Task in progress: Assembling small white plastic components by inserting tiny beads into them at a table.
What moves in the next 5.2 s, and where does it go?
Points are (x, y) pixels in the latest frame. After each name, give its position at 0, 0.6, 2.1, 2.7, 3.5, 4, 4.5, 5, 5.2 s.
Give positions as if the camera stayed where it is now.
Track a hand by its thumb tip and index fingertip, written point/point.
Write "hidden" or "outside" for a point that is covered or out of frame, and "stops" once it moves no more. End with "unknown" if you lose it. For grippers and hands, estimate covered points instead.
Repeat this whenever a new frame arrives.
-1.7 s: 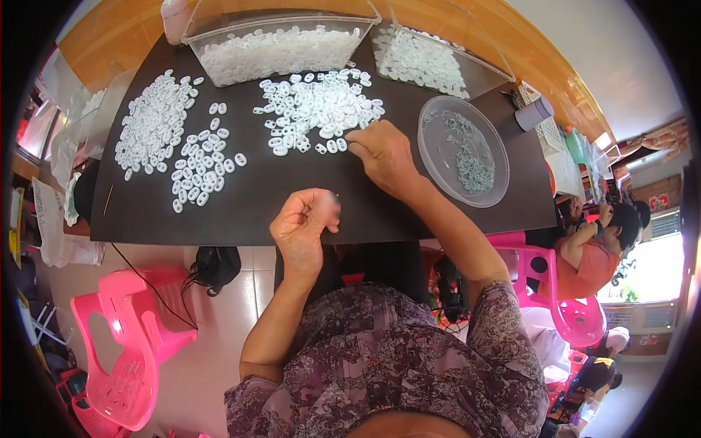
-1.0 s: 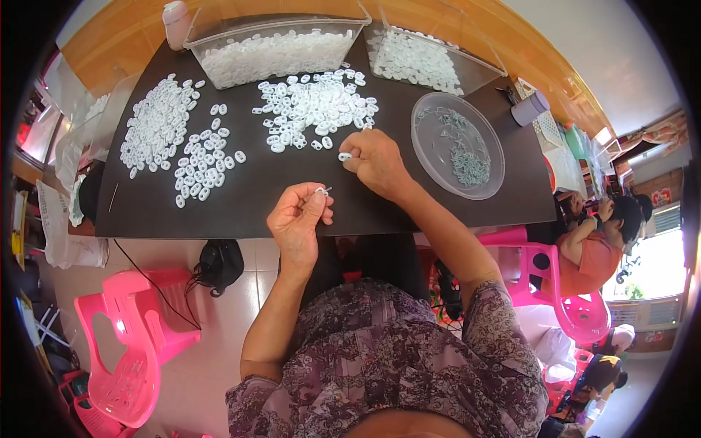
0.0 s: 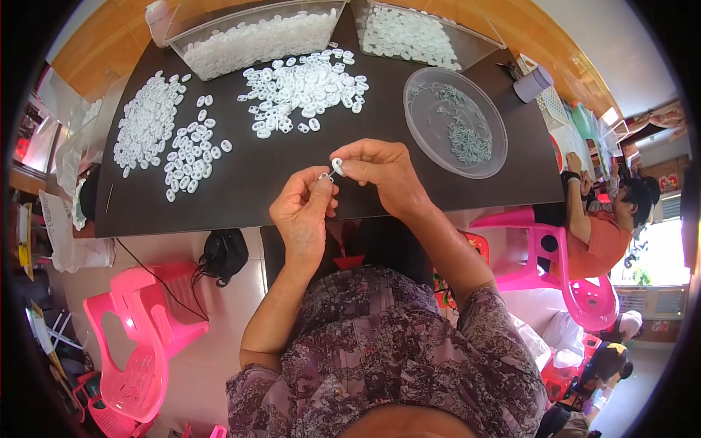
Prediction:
white oval two-hole plastic shell: (337, 166) (334, 172) (349, 183) (346, 184) (344, 186) (342, 186) (336, 186) (410, 69) hidden
left hand: (326, 178)/(327, 170) (330, 180)/(331, 170) (342, 184)/(341, 173) (343, 186)/(339, 173) (335, 187)/(336, 177) (331, 190)/(330, 178) (326, 188)/(329, 182) (274, 142)/(267, 126) (280, 131)/(274, 117)
right hand: (347, 167)/(337, 158) (343, 173)/(334, 163) (352, 193)/(352, 173) (349, 195)/(352, 173) (345, 195)/(350, 175) (342, 192)/(349, 177) (338, 188)/(341, 179) (418, 72)/(417, 65) (448, 23)/(447, 18)

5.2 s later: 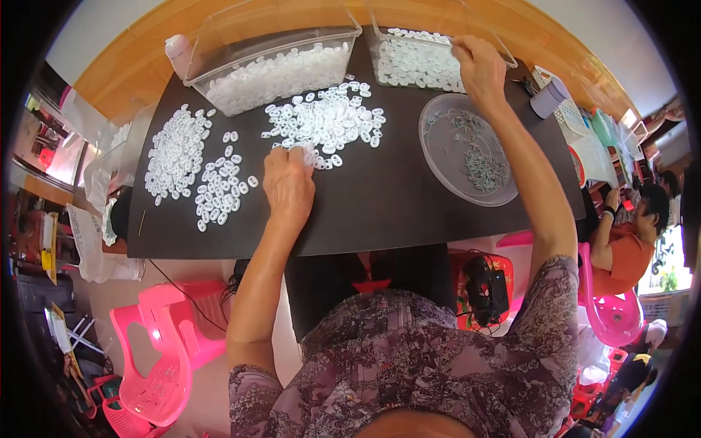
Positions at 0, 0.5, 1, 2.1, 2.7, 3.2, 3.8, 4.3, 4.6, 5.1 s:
small white plastic insert: hidden hidden hidden (371, 199) (376, 207) (368, 212) (366, 218) (364, 219) (362, 218) (347, 208)
tiny metal spring: hidden hidden hidden hidden (402, 188) (374, 215) (373, 219) (369, 219) (367, 218) (354, 207)
left hand: (303, 166)/(297, 152) (329, 173)/(334, 160) (344, 180)/(350, 169) (366, 197)/(366, 198) (369, 199)/(374, 202) (367, 212)/(371, 210) (366, 219)/(369, 217) (365, 219)/(369, 221) (363, 219)/(367, 219) (347, 208)/(351, 207)
right hand: (456, 49)/(455, 43) (443, 39)/(441, 32) (445, 144)/(442, 137) (447, 148)/(449, 148) (410, 191)/(410, 186) (382, 218)/(381, 209) (379, 220)/(378, 210) (373, 220)/(375, 213) (375, 221)/(378, 219) (366, 197)/(364, 192)

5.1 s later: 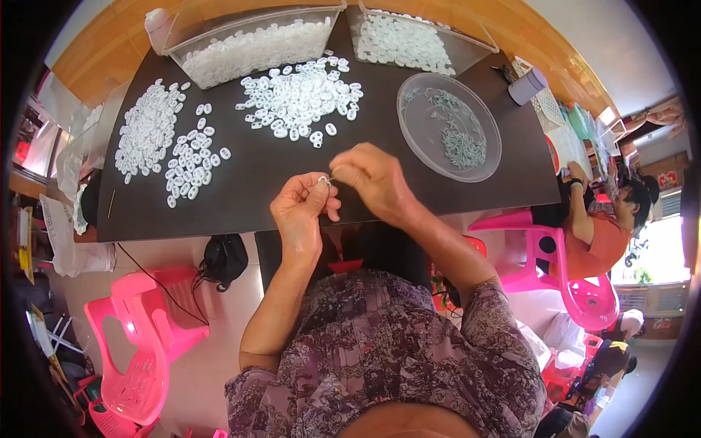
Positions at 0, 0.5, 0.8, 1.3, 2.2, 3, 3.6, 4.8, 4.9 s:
white oval two-hole plastic shell: (331, 129) (339, 133) (341, 160) (338, 173) (334, 181) (333, 183) (340, 190) (335, 198) (334, 197)
left hand: (323, 179)/(327, 178) (316, 175)/(321, 174) (321, 178)/(325, 173) (328, 186)/(332, 179) (328, 188)/(333, 181) (331, 189)/(330, 172) (332, 192)/(333, 181) (324, 198)/(328, 189) (323, 198)/(328, 191)
right hand: (343, 168)/(340, 163) (340, 130)/(338, 123) (347, 160)/(345, 153) (346, 171)/(343, 167) (343, 182)/(340, 177) (344, 197)/(344, 182) (343, 201)/(344, 182) (340, 206)/(339, 183) (339, 206)/(338, 183)

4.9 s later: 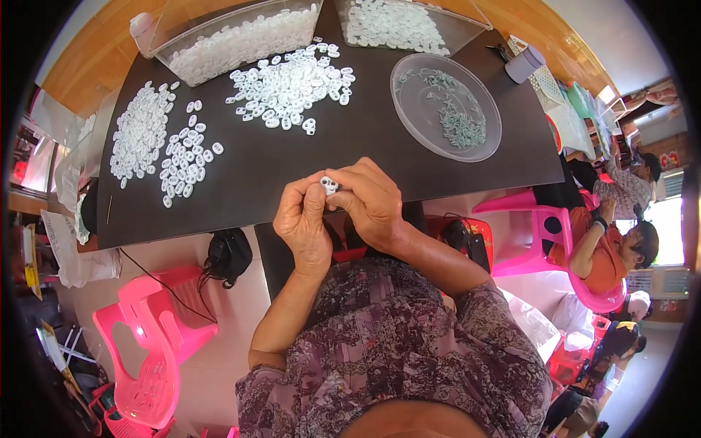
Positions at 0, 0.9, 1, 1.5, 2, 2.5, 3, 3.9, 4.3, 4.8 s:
left hand: (317, 187)/(322, 179) (318, 195)/(323, 183) (318, 195)/(323, 184) (315, 186)/(321, 178) (308, 147)/(315, 134) (313, 139)/(315, 133) (321, 155)/(321, 151) (349, 176)/(342, 176) (344, 174)/(339, 172) (342, 174)/(338, 165)
right hand: (335, 194)/(331, 170) (333, 196)/(338, 179) (334, 195)/(336, 180) (333, 185)/(333, 176) (429, 26)/(426, 18) outside (411, 71)/(405, 64) (408, 97)/(409, 96) (421, 102)/(422, 97) (427, 109)/(426, 106)

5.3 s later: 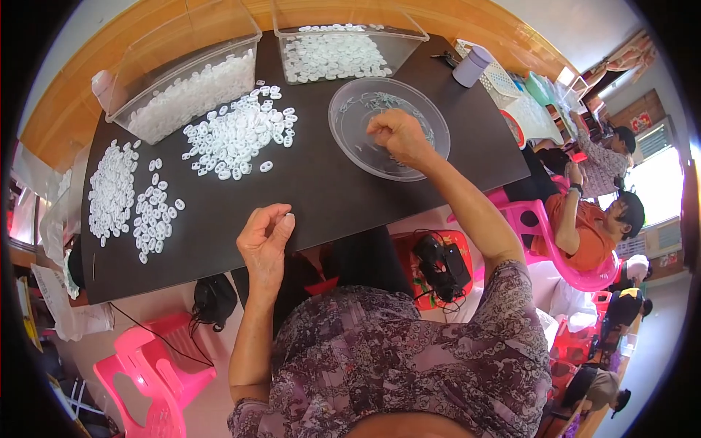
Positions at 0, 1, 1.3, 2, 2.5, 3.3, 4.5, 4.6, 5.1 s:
small white plastic insert: (290, 216) (299, 197) hidden hidden hidden (257, 209) (262, 221) stops
tiny metal spring: hidden (307, 187) (295, 199) (267, 195) (274, 180) (269, 203) hidden hidden (263, 217)
left hand: (291, 216)/(288, 209) (299, 202)/(296, 190) (291, 206)/(288, 203) (261, 201)/(262, 201) (250, 190)/(253, 191) (254, 207)/(259, 207) (262, 223)/(267, 219) (260, 223)/(265, 219) (255, 221)/(259, 215)
right hand: (378, 136)/(371, 130) (316, 187)/(317, 185) (301, 201)/(301, 196) (276, 195)/(271, 182) (281, 184)/(277, 178) (276, 202)/(272, 195) (274, 216)/(271, 214) stops

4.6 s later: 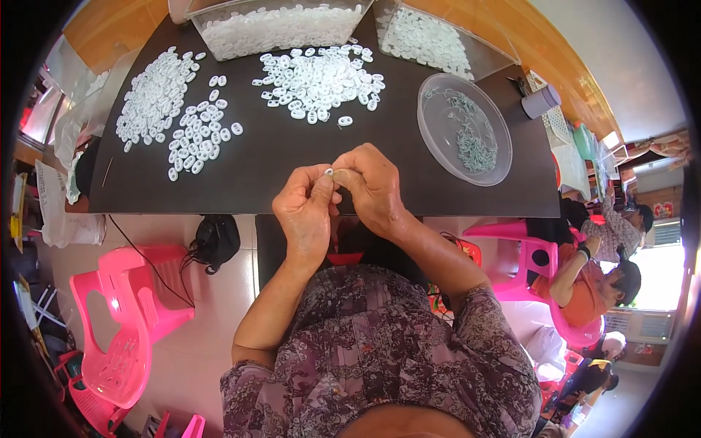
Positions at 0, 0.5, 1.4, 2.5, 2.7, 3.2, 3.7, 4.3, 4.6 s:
small white plastic insert: (329, 172) (325, 169) (304, 161) (302, 158) (315, 164) (330, 172) (331, 175) (334, 173) (337, 173)
tiny metal spring: hidden (330, 169) (313, 158) (310, 155) (323, 160) (336, 167) (336, 170) hidden hidden
white oval two-hole plastic shell: hidden hidden hidden (322, 133) (336, 152) (341, 159) (341, 164) stops
left hand: (327, 174)/(333, 171) (322, 170)/(327, 166) (302, 161)/(305, 157) (299, 160)/(303, 152) (313, 164)/(316, 152) (331, 172)/(332, 163) (333, 174)/(335, 168) (337, 173)/(333, 155) (338, 172)/(337, 155)
right hand: (341, 171)/(341, 169) (339, 169)/(338, 167) (332, 119)/(324, 114) (329, 129)/(325, 125) (341, 144)/(334, 142) (349, 153)/(340, 152) (346, 159)/(340, 158) (349, 165)/(343, 163) (352, 173)/(344, 160)

